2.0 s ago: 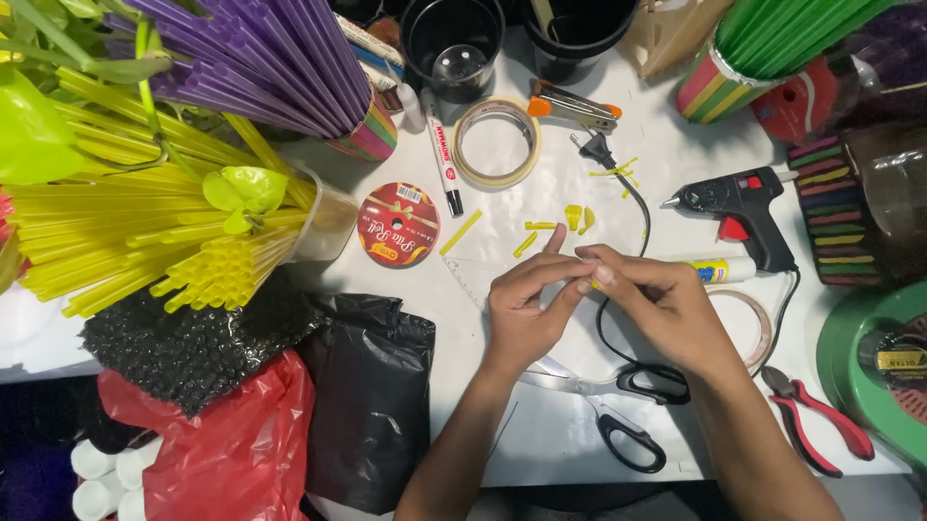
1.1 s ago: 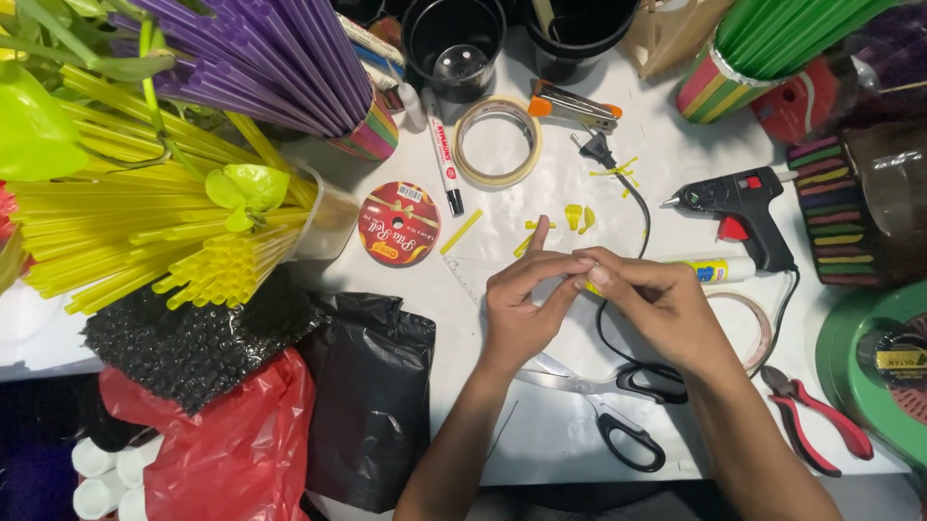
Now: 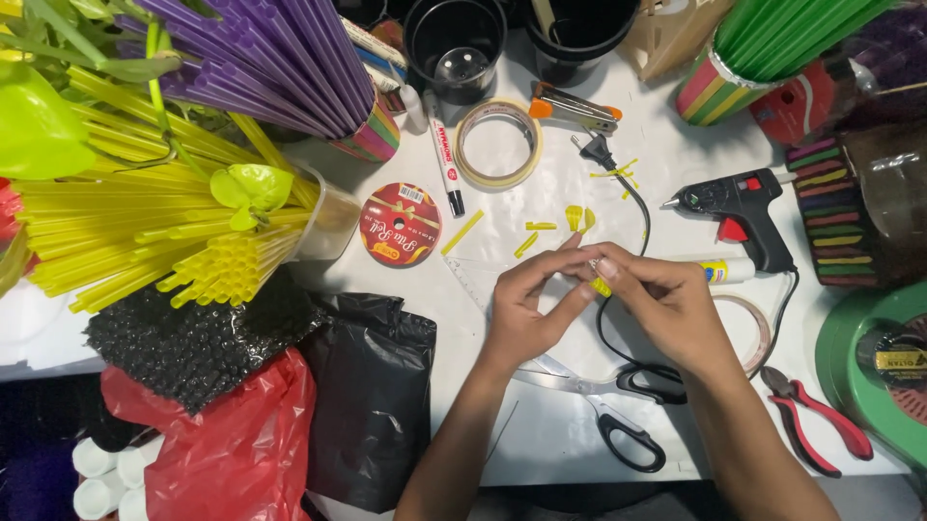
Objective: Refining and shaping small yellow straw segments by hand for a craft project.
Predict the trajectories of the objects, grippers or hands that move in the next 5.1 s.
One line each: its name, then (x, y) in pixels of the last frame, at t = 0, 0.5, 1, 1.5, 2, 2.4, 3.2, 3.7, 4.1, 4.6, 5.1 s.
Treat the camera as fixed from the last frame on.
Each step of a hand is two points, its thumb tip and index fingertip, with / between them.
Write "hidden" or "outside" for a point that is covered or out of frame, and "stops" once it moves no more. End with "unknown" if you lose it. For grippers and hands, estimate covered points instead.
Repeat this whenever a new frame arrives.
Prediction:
flattened yellow straw piece: (600, 287) (598, 273) (607, 260) (606, 259) hidden hidden hidden (591, 276) (598, 279) (591, 280) hidden
clear plastic ruler: (591, 268) (624, 260) (596, 250) (595, 255) hidden hidden hidden hidden hidden hidden hidden
left hand: (596, 288)/(594, 251) (581, 280)/(570, 234) (586, 283)/(565, 241) (590, 280)/(582, 245) (591, 279)/(592, 260) (591, 278)/(592, 259) (586, 275)/(592, 258) (583, 270)/(590, 252) (595, 289)/(595, 250) (595, 290)/(587, 251) (594, 289)/(592, 269)
right hand: (583, 259)/(569, 246) (639, 234)/(599, 238) (593, 261)/(597, 236) (594, 260)/(588, 242) (588, 269)/(573, 260) (588, 273)/(573, 267) (583, 272)/(570, 259) (589, 260)/(575, 254) (590, 256)/(579, 251) (585, 258)/(574, 251) (582, 270)/(564, 271)

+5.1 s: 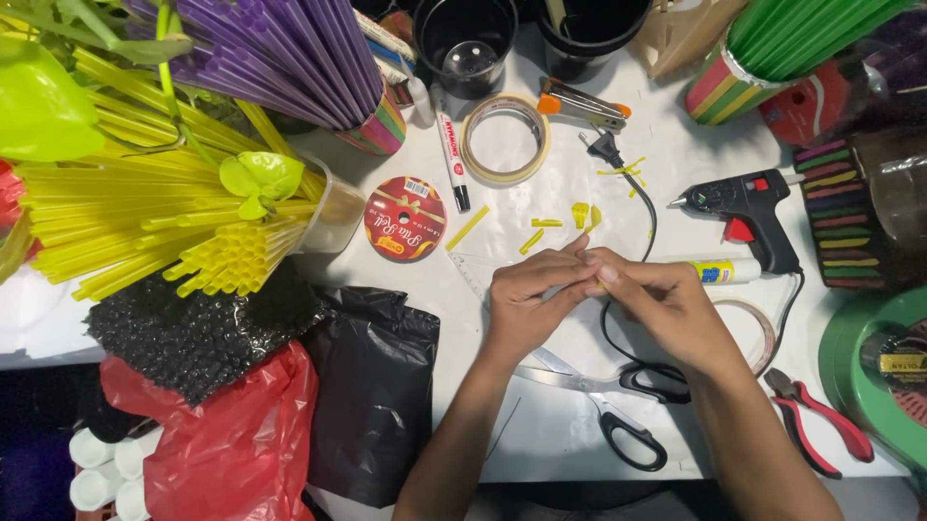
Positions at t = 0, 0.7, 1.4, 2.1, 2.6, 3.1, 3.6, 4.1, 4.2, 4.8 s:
clear plastic ruler: hidden hidden (661, 269) (664, 268) (665, 269) (669, 282) (647, 303) (683, 282) (697, 271) (611, 247)
left hand: (601, 287)/(599, 267) (592, 274)/(596, 262) (590, 289)/(580, 244) (592, 296)/(591, 264) (594, 273)/(593, 257) (592, 276)/(591, 262) (592, 282)/(591, 273) (585, 273)/(578, 260) (583, 270)/(578, 262) (594, 274)/(597, 260)
right hand: (589, 268)/(571, 268) (591, 281)/(577, 259) (618, 271)/(621, 261) (622, 266)/(623, 246) (627, 263)/(627, 247) (613, 269)/(625, 239) (614, 270)/(606, 271) (613, 296)/(636, 236) (721, 275)/(660, 217) (615, 271)/(620, 228)

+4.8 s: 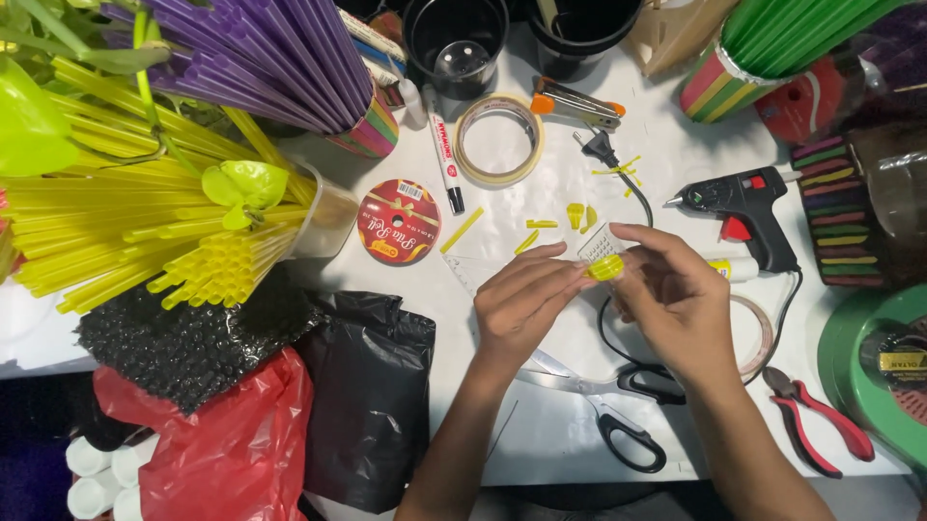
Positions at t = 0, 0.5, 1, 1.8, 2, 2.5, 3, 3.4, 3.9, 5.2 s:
flattened yellow straw piece: (605, 268) (602, 266) (604, 275) (607, 288) (606, 289) (578, 254) (602, 272) (600, 271) (595, 258) (593, 270)
clear plastic ruler: (605, 249) (598, 254) (602, 265) (606, 276) (605, 274) (603, 263) (601, 253) (616, 268) hidden (633, 238)
left hand: (589, 278)/(591, 263) (585, 286)/(585, 272) (593, 300)/(595, 290) (596, 291)/(603, 295) (594, 285)/(602, 286) (561, 266)/(562, 264) (588, 283)/(588, 278) (588, 282)/(591, 281) (573, 265)/(580, 266) (576, 279)/(578, 278)
right hand: (611, 273)/(615, 230) (587, 283)/(604, 236) (594, 292)/(598, 248) (600, 301)/(597, 255) (597, 300)/(592, 255) (620, 293)/(613, 250) (626, 259)/(603, 238) (589, 284)/(593, 244) (644, 299)/(622, 265) (641, 246)/(624, 229)

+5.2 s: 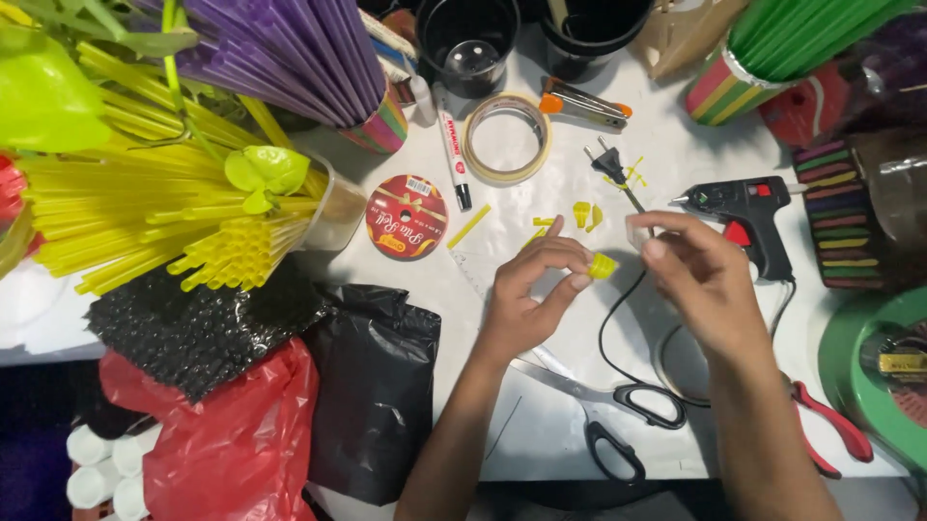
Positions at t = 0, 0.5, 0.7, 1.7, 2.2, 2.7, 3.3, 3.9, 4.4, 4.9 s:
flattened yellow straw piece: (601, 266) (615, 267) (610, 282) (566, 259) (599, 265) (600, 260) (602, 263) (610, 262) (596, 251) (627, 241)
clear plastic ruler: (640, 236) (606, 254) (603, 262) (669, 298) (701, 316) stops
left hand: (584, 274)/(585, 274) (599, 278)/(597, 278) (599, 280)/(602, 277) (555, 274)/(568, 264) (601, 290)/(592, 260) (593, 266)/(598, 261) (596, 273)/(587, 247) (599, 269)/(607, 261) (586, 263)/(584, 245) (592, 258)/(586, 238)
right hand: (648, 243)/(630, 227) (597, 273)/(602, 240) (602, 258)/(590, 237) (623, 283)/(629, 246) (611, 257)/(609, 265) (619, 253)/(606, 249) (623, 261)/(610, 258) (632, 257)/(610, 253) (629, 261)/(628, 240) (638, 247)/(630, 244)

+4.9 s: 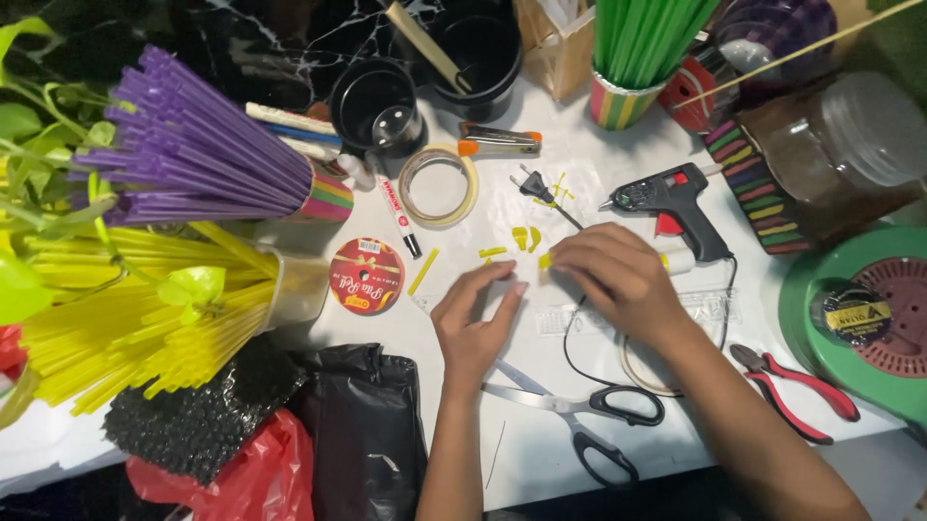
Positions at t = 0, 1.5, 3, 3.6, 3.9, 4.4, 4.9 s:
short yellow straw segment: hidden (493, 261) (540, 278) (539, 284) (544, 278) (547, 293) (553, 290)
left hand: (522, 282)/(509, 266) (485, 273)/(480, 263) (533, 284)/(526, 271) (525, 286)/(522, 273) (529, 284)/(518, 273) (533, 293)/(517, 272) (545, 298)/(545, 292)
right hand: (555, 266)/(548, 264) (547, 262)/(550, 243) (543, 278)/(538, 270) (541, 284)/(538, 278) (544, 284)/(538, 273) (549, 286)/(539, 288) (558, 274)/(552, 294)

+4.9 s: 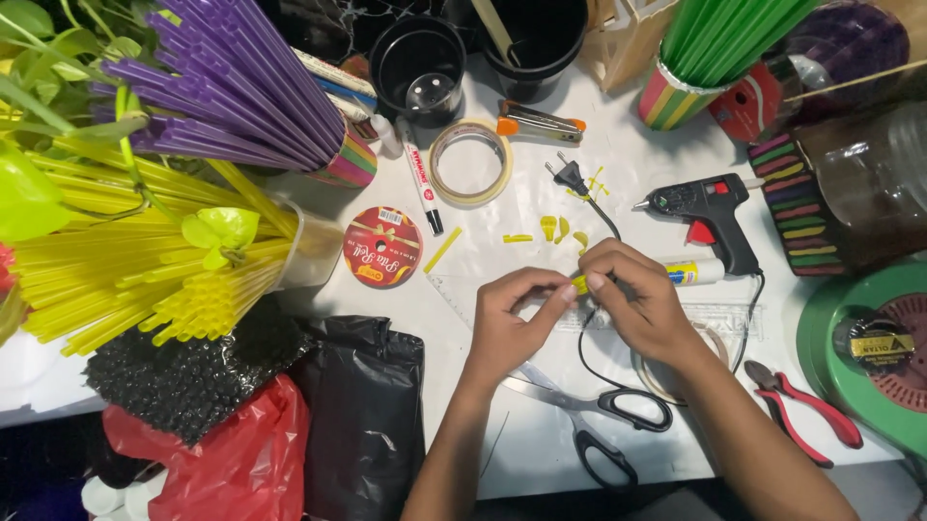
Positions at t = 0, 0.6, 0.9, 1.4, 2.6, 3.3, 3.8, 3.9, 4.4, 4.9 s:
short yellow straw segment: (579, 285) (539, 259) (536, 261) (574, 276) (580, 285) (574, 287) (569, 291) (568, 292) (572, 298) (577, 305)
clear plastic ruler: (662, 318) (662, 318) (631, 304) (565, 258) (563, 260) (561, 261) (564, 268) (562, 268) (569, 272) (569, 283)
left hand: (574, 292)/(575, 286) (526, 266)/(533, 269) (525, 268)/(529, 276) (556, 278)/(562, 284) (558, 284)/(568, 288) (561, 288)/(568, 293) (565, 291)/(571, 294) (567, 291)/(570, 295) (568, 291)/(575, 290) (571, 296)/(580, 297)
right hand: (592, 269)/(581, 288) (587, 342)/(581, 303) (580, 326)/(570, 283) (566, 284)/(561, 238) (579, 287)/(558, 245) (592, 283)/(562, 239) (579, 279)/(551, 248) (587, 277)/(552, 248) (572, 291)/(555, 250) (580, 284)/(546, 295)

